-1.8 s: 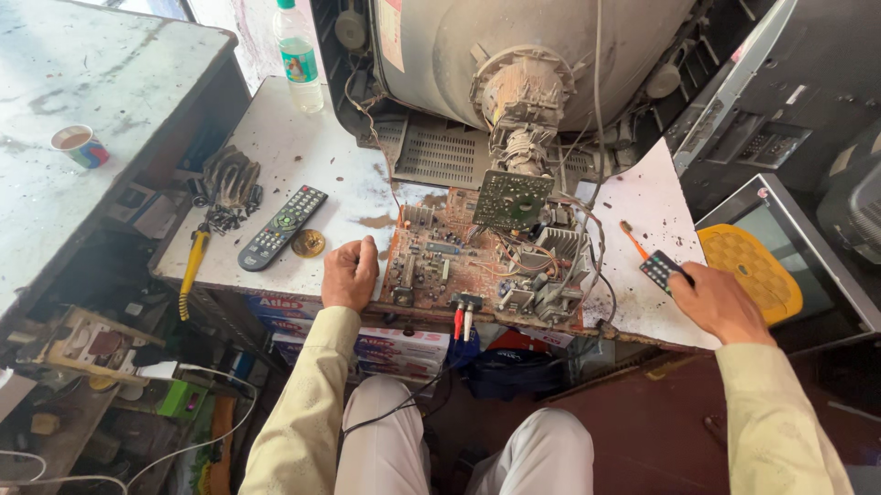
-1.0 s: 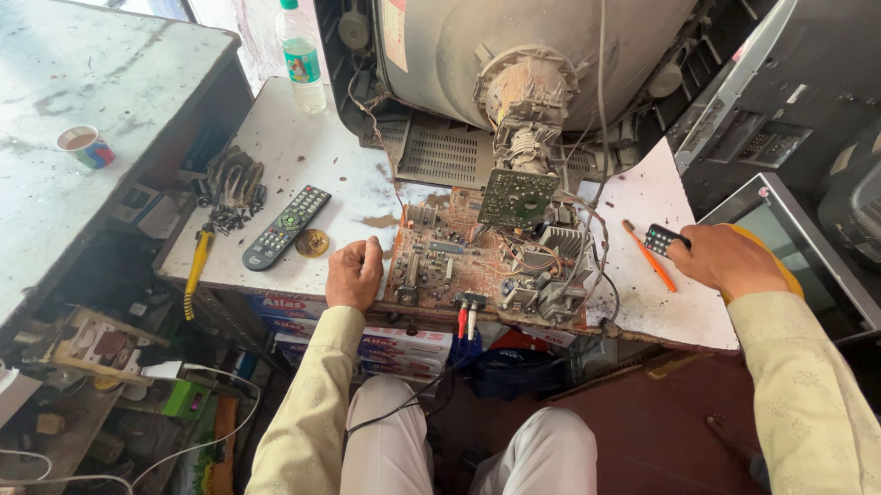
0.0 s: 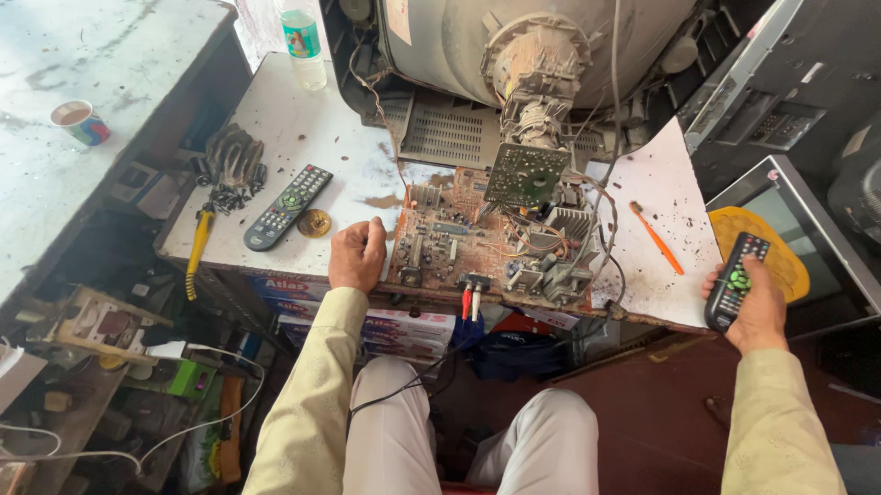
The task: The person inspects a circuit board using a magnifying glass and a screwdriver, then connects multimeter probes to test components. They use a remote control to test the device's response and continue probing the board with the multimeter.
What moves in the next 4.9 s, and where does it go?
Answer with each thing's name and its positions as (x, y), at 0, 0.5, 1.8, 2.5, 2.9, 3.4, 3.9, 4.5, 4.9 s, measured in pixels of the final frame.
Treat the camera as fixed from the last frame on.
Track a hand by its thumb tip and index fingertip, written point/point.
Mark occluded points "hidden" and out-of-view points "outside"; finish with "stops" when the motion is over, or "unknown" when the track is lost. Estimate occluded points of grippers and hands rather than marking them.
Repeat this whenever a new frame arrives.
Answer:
black remote with bright green buttons: (736, 281) (721, 279) (664, 247) stops
right hand: (751, 256)/(726, 266) (725, 257)/(710, 263) (663, 243)/(655, 242) (665, 244)/(654, 236) stops

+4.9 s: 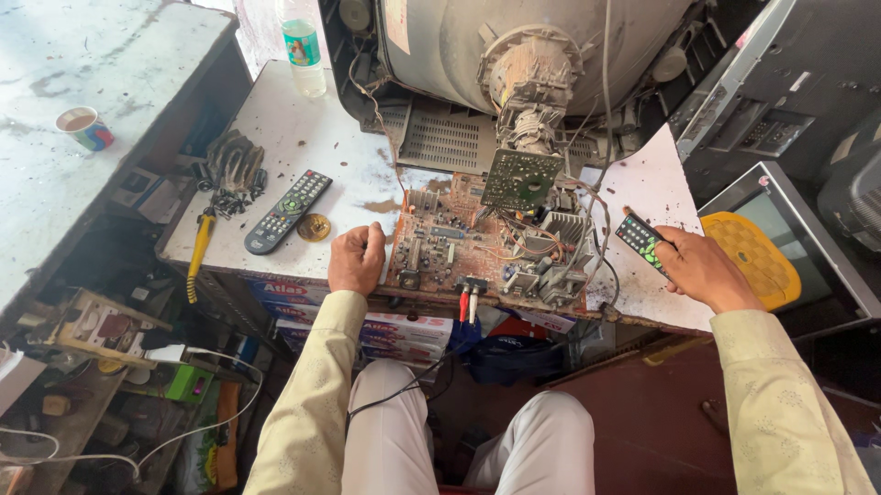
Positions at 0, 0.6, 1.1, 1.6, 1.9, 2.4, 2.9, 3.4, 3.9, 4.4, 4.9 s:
black remote with bright green buttons: (655, 250) (651, 249) (686, 253) (708, 274) (693, 267) stops
long dark gray remote: (288, 212) (288, 212) (288, 212) (288, 212) (288, 212) (291, 211) (290, 207) (288, 174) (377, 325) (354, 381) (86, 421)
left hand: (376, 223)/(376, 254) (376, 223)/(377, 255) (376, 223)/(375, 256) (374, 223)/(380, 251) (352, 221)/(347, 231) (319, 208)/(303, 200) (305, 200)/(302, 194) (298, 178)/(278, 145) (367, 294)/(378, 298) (346, 362)/(368, 352) (56, 422)/(61, 400)
right hand: (660, 246)/(649, 238) (660, 246)/(647, 239) (667, 268)/(682, 246) (689, 287)/(711, 288) (691, 270)/(721, 267) (733, 280)/(733, 279) (741, 277)/(737, 280) (743, 279)/(736, 281) (738, 276)/(731, 279) stops

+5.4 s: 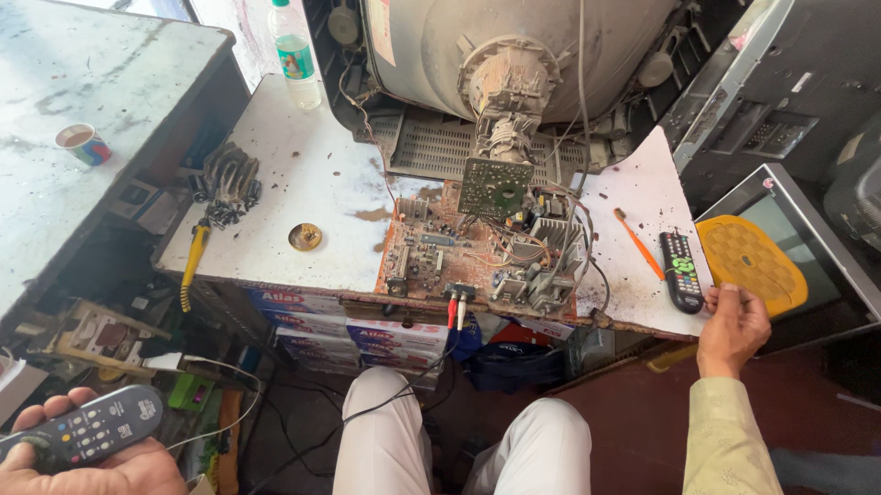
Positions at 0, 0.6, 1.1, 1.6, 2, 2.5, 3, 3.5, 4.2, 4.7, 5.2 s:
long dark gray remote: (58, 443) (74, 432) (245, 351) (338, 199) (336, 198) (337, 206) (197, 338) (38, 468) (28, 476) (77, 442) (60, 457)
left hand: (27, 454)/(27, 421) (52, 438)/(60, 403) (275, 334)/(252, 329) (360, 195)/(314, 178) (350, 197)/(314, 178) (354, 203)/(317, 181) (160, 336)/(187, 312) outside outside (58, 442)/(77, 406) (37, 466)/(46, 427)
right hand: (728, 286)/(723, 287) (726, 287)/(718, 289) (726, 286)/(720, 286) (730, 288)/(722, 290) (717, 285)/(715, 285) (666, 271)/(692, 274) (671, 272)/(697, 275) stops

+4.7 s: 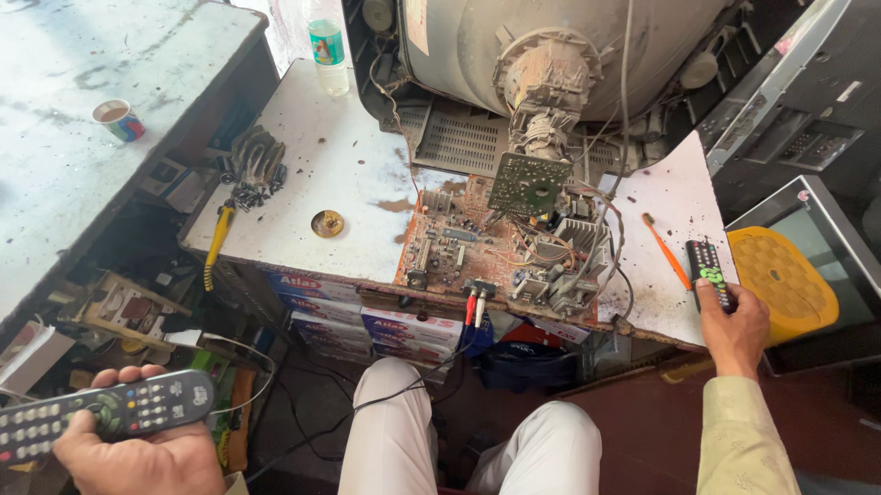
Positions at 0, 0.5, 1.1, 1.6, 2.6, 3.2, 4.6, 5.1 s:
long dark gray remote: (99, 415) (83, 429) (82, 426) (78, 430) stops
left hand: (82, 414)/(100, 380) (61, 436)/(71, 398) (56, 438)/(65, 401) (50, 443)/(60, 404) (56, 444)/(63, 405) (43, 457)/(56, 415) (63, 438)/(62, 407) (65, 438)/(63, 408)

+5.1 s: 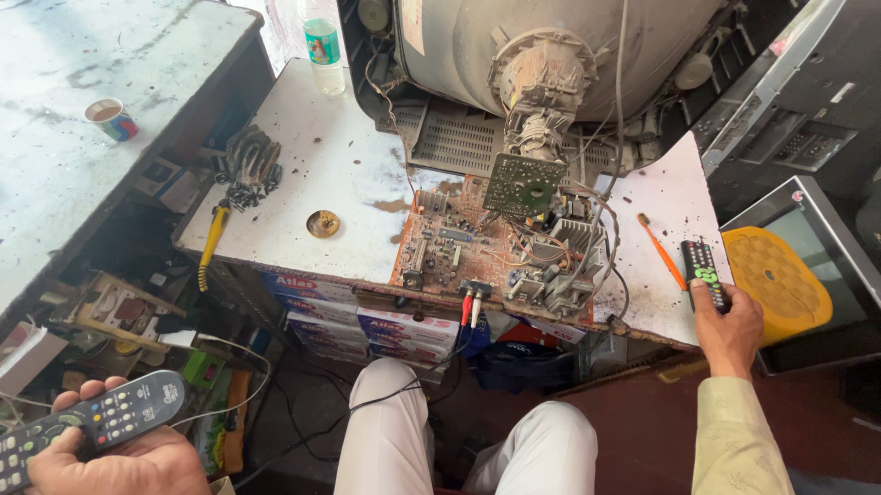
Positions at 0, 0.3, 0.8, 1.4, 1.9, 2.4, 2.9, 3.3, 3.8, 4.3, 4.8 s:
long dark gray remote: (77, 429) (80, 427) (243, 372) (369, 219) (369, 206) (369, 195) stops
cable with red and white RCA plugs: (471, 311) (471, 311) (471, 311) (471, 311) (471, 311) (471, 311) (481, 319) (482, 324) stops
left hand: (62, 434)/(61, 404) (73, 429)/(63, 404) (264, 350)/(235, 350) (393, 212)/(345, 195) (389, 209)/(385, 200) (421, 251)/(424, 237) (424, 259)/(426, 251) (406, 221)/(410, 205) (430, 206)/(434, 206) (430, 205)/(435, 203) (431, 189)/(438, 192)
right hand: (697, 286)/(720, 291) (698, 285)/(722, 290) (698, 284)/(723, 292) (699, 283)/(722, 290) (736, 293)/(747, 296) (496, 330)/(486, 328) (486, 311)/(477, 326) (484, 313)/(477, 329) stops

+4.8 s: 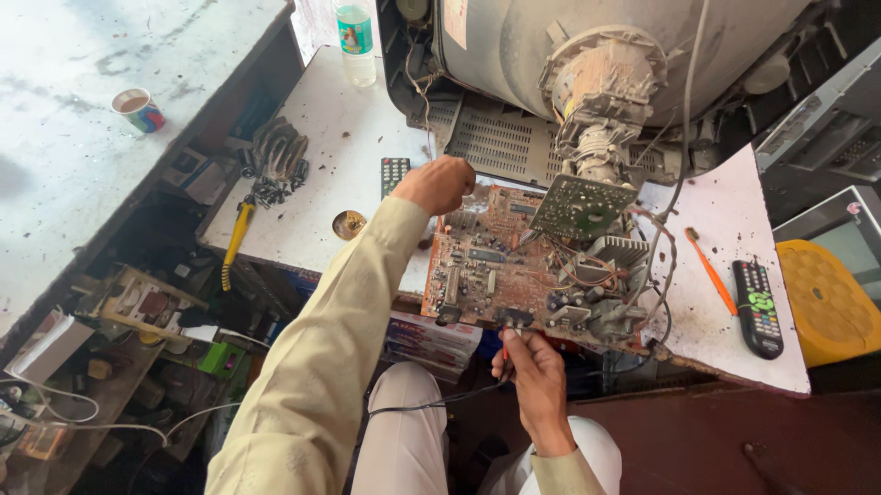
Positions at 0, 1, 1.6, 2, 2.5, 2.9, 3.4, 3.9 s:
left hand: (462, 193)/(469, 195) (463, 196)/(468, 203) (432, 208)/(427, 199) (437, 223)/(438, 221) (439, 221)/(436, 209) (478, 266)/(471, 261) (457, 339)/(473, 266) (459, 322)/(467, 257)

